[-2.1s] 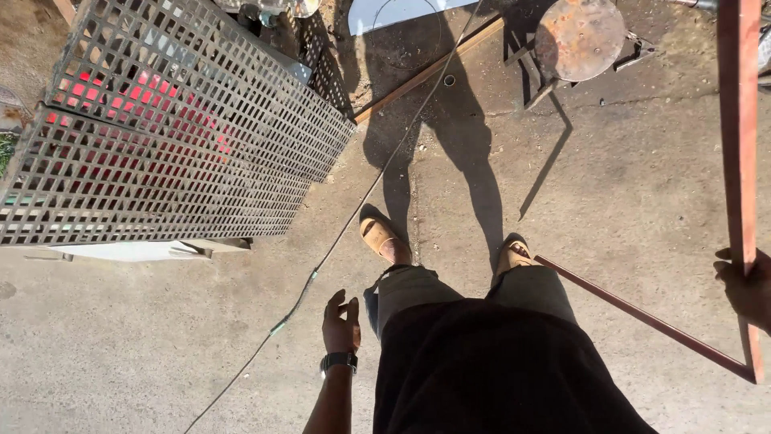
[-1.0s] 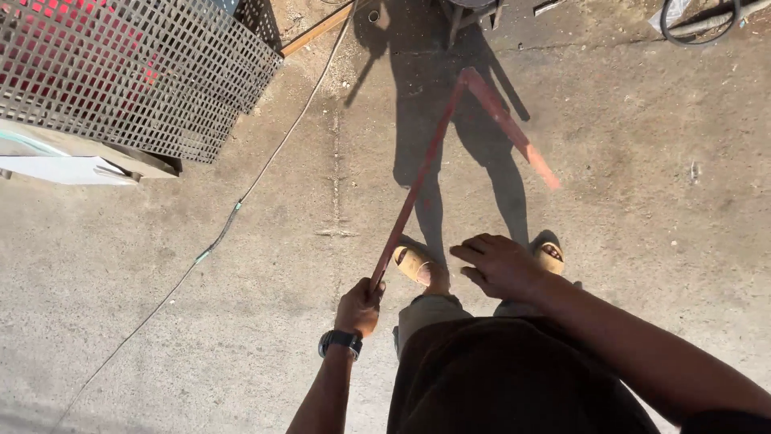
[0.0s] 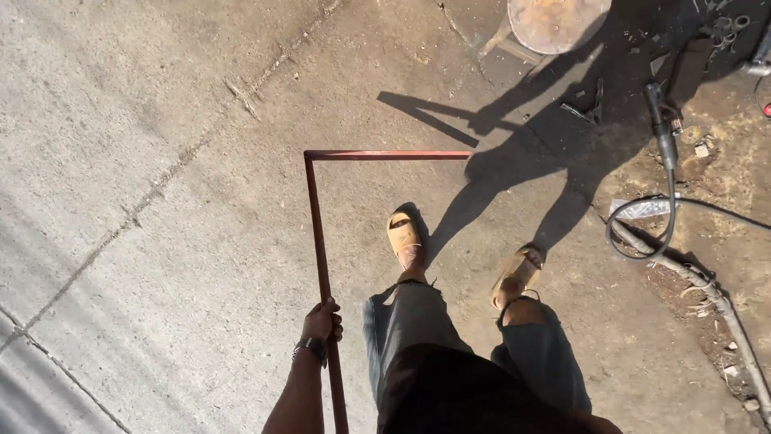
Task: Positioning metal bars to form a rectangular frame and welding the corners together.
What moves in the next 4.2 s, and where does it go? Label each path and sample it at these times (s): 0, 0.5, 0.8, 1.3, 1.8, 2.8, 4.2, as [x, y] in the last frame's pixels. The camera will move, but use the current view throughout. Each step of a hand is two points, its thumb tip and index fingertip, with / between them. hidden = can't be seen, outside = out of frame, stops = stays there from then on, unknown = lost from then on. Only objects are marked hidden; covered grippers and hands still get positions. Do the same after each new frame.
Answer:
red L-shaped angle bar: [322, 265] [376, 321] [385, 320] [381, 258] [385, 264] stops
left hand: [332, 298]/[338, 309] [396, 346]/[405, 355] [401, 348]/[409, 356] [398, 290]/[407, 295] [445, 365]/[442, 370] outside outside

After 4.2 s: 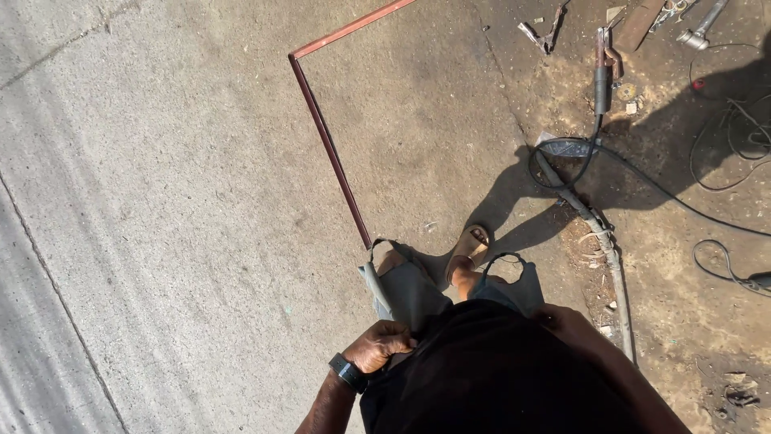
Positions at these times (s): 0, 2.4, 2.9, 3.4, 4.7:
right hand: [534, 326]/[528, 319] [606, 173]/[603, 177] [603, 167]/[600, 171] [542, 146]/[538, 149] outside

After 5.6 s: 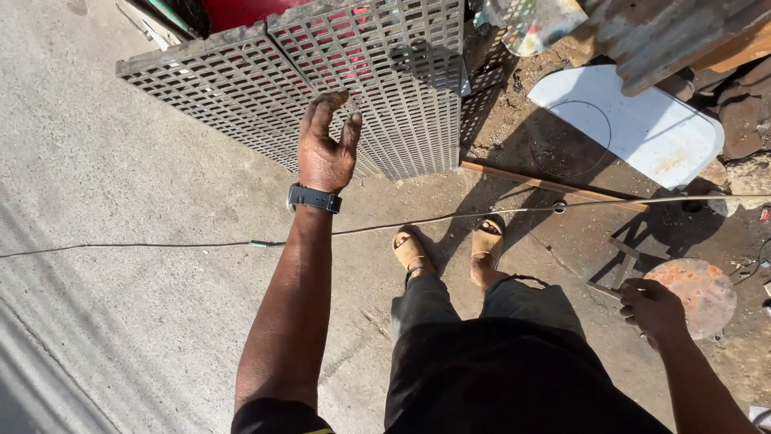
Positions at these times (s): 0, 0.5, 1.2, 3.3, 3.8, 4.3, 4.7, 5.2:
rusty orange L-shaped angle bar: [548, 186] [548, 186] [548, 186] hidden hidden [599, 234] [399, 82] [262, 208]
gray plastic grid panel: [392, 84] [398, 95] [428, 189] [411, 83] [404, 70] [399, 81] stops
gray plastic grid panel: [247, 102] [229, 91] [257, 119] [226, 71] [257, 89] stops
left hand: [353, 114]/[347, 97] [340, 63]/[315, 38] [357, 175]/[341, 151] [337, 29]/[324, 9] [349, 30]/outside [539, 237]/[568, 209] [452, 216]/[439, 211] [392, 326]/[371, 343]
right hand: [625, 288]/[623, 285] [564, 243]/[563, 241] [442, 107]/[446, 104] unknown

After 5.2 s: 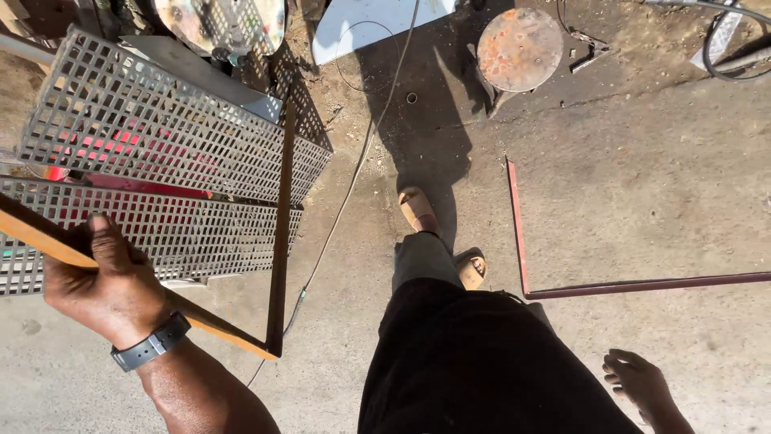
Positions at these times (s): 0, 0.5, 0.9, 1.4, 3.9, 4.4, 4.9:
rusty orange L-shaped angle bar: [145, 289] [224, 195] [352, 259] [751, 352] outside stops
left hand: [96, 214]/[101, 239] [266, 156]/[272, 177] [409, 200]/[412, 205] [750, 320]/[744, 312] outside unknown
right hand: [606, 357]/[607, 351] [663, 250]/[658, 251] outside/[766, 170] outside unknown

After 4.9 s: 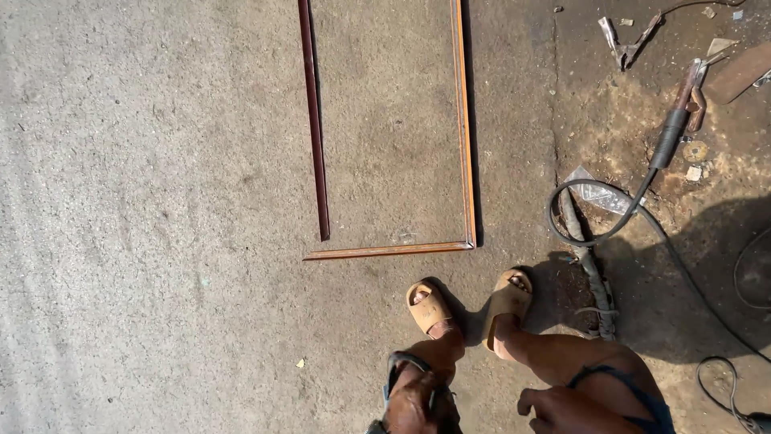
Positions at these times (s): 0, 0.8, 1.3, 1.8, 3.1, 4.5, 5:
rusty orange L-shaped angle bar: [464, 115] [463, 128] [493, 125] [490, 125] [508, 175] [494, 124] [498, 159]
left hand: [439, 394]/[453, 347] [339, 254]/[335, 264] [359, 246]/[355, 252] [359, 241]/[354, 247] [336, 244]/[318, 244] stops
right hand: [535, 420]/[528, 421] [472, 195]/[474, 186] [499, 184]/[502, 175] [497, 175]/[501, 166] [535, 169]/[533, 167] [503, 175]/[509, 166] [512, 172]/[520, 161]

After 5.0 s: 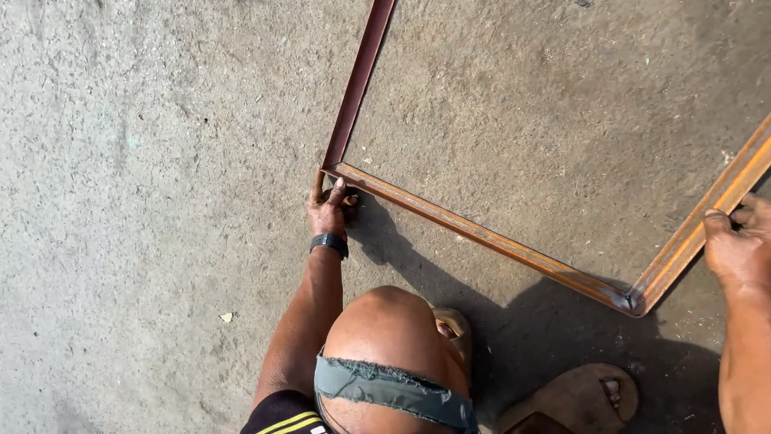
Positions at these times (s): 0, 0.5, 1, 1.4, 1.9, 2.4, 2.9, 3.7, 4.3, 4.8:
rusty orange L-shaped angle bar: [741, 175] [719, 195] [731, 192] outside outside outside outside stops
left hand: [345, 182]/[321, 168] [342, 181]/[322, 169] [344, 179]/[320, 167] [343, 181]/[320, 168] [344, 182]/[321, 169] [341, 183]/[322, 171] [342, 343]/[335, 319] outside outside outside

